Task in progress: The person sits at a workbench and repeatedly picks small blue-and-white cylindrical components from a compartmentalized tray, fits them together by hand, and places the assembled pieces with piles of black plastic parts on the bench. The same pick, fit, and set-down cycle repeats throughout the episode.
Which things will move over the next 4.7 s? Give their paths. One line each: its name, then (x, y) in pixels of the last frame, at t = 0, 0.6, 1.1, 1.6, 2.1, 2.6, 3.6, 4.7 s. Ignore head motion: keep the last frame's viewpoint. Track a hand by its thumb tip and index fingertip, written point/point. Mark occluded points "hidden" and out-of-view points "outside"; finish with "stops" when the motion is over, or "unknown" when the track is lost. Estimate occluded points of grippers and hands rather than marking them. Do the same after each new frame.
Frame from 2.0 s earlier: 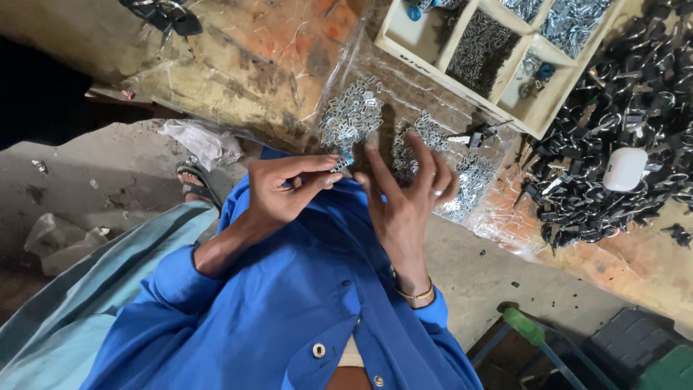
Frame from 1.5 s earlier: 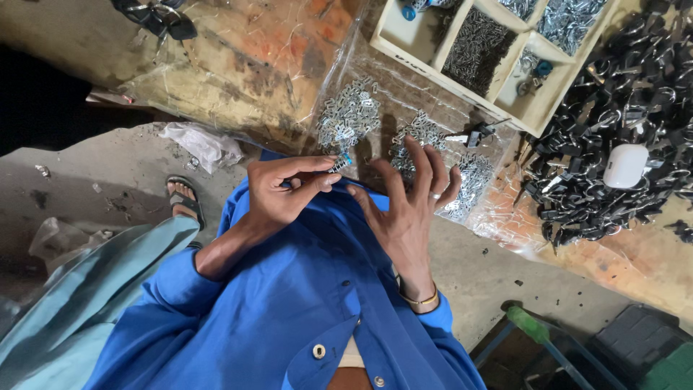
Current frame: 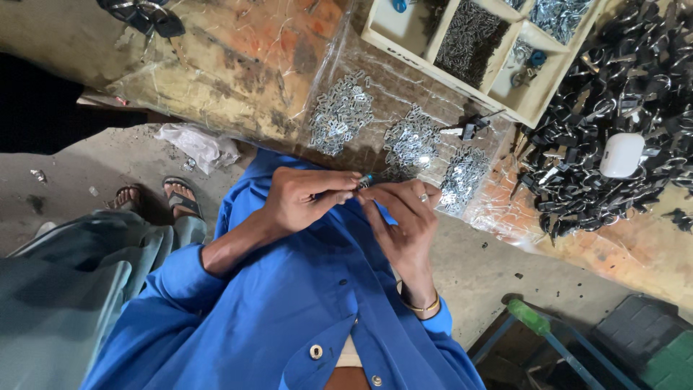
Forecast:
blue-tipped metal lock cylinder: (364, 182) (369, 191) (360, 180) (371, 181) (368, 204) (356, 182) (381, 212) (389, 230)
left hand: (347, 192)/(353, 179) (354, 203)/(359, 191) (345, 188)/(349, 174) (355, 196)/(359, 180) (353, 210)/(358, 198) (343, 193)/(344, 179) (363, 221)/(369, 214) (374, 240)/(378, 229)
right hand: (362, 200)/(367, 190) (372, 204)/(382, 196) (376, 195)/(378, 188) (375, 195)/(386, 179) (419, 205)/(432, 195) (404, 208)/(412, 202) (379, 225)/(391, 223) (394, 241)/(415, 236)

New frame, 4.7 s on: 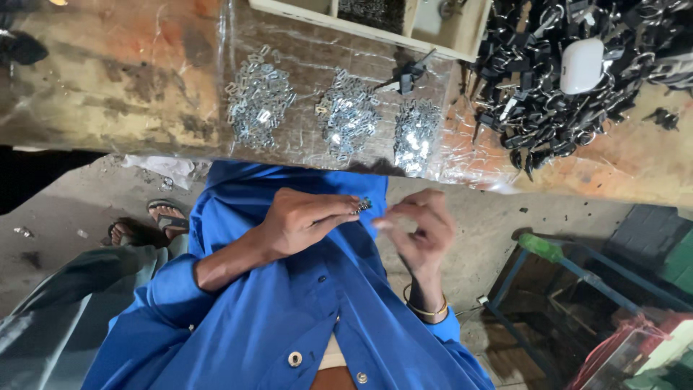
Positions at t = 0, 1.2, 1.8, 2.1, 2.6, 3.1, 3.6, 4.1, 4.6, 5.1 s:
blue-tipped metal lock cylinder: (363, 205) (344, 155) (346, 165) (335, 164) (331, 145) (327, 149) hidden hidden hidden hidden
black-headed key set: (407, 77) (407, 77) (407, 77) (418, 71) (487, 206) (373, 145) hidden hidden hidden hidden
black-headed key set: hidden hidden hidden hidden hidden hidden hidden hidden (485, 91) (400, 77)
left hand: (350, 218)/(351, 207) (334, 171)/(331, 155) (332, 179)/(335, 164) (333, 171)/(334, 155) (328, 155)/(328, 128) (326, 155)/(324, 137) (314, 191)/(310, 174) (321, 131)/(321, 115) outside outside
right hand: (373, 214)/(391, 204) (354, 166)/(360, 158) (344, 174)/(350, 155) (414, 82)/(433, 70) (462, 169)/(478, 174) (366, 149)/(376, 135) (431, 102)/(436, 117) (491, 40)/(497, 35) (506, 76)/(497, 69) (413, 83)/(410, 68)

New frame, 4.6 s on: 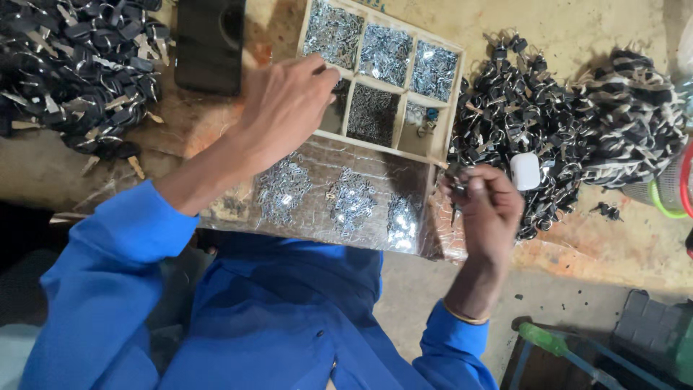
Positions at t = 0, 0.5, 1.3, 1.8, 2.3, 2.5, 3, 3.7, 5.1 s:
black-headed key set: (457, 186) (391, 174) stops
left hand: (328, 95)/(328, 82) (329, 88)/(329, 88) (370, 116)/(374, 96) (365, 110)/(371, 90) (366, 114)/(371, 97) (368, 115)/(371, 97) (370, 118)/(369, 103) (369, 121)/(369, 103) (368, 115)/(370, 99)
right hand: (474, 175)/(466, 171) (401, 179)/(399, 168) (386, 121)/(387, 110) (376, 119)/(383, 108) (391, 108)/(397, 102) (396, 104)/(395, 97) (386, 109)/(384, 101) (381, 113)/(385, 98) (391, 115)/(394, 107)

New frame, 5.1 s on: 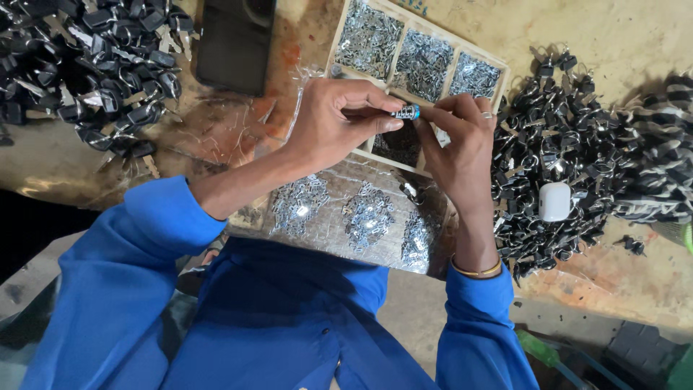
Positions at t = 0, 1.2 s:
right hand: (417, 123)/(422, 116) (433, 115)/(441, 107)

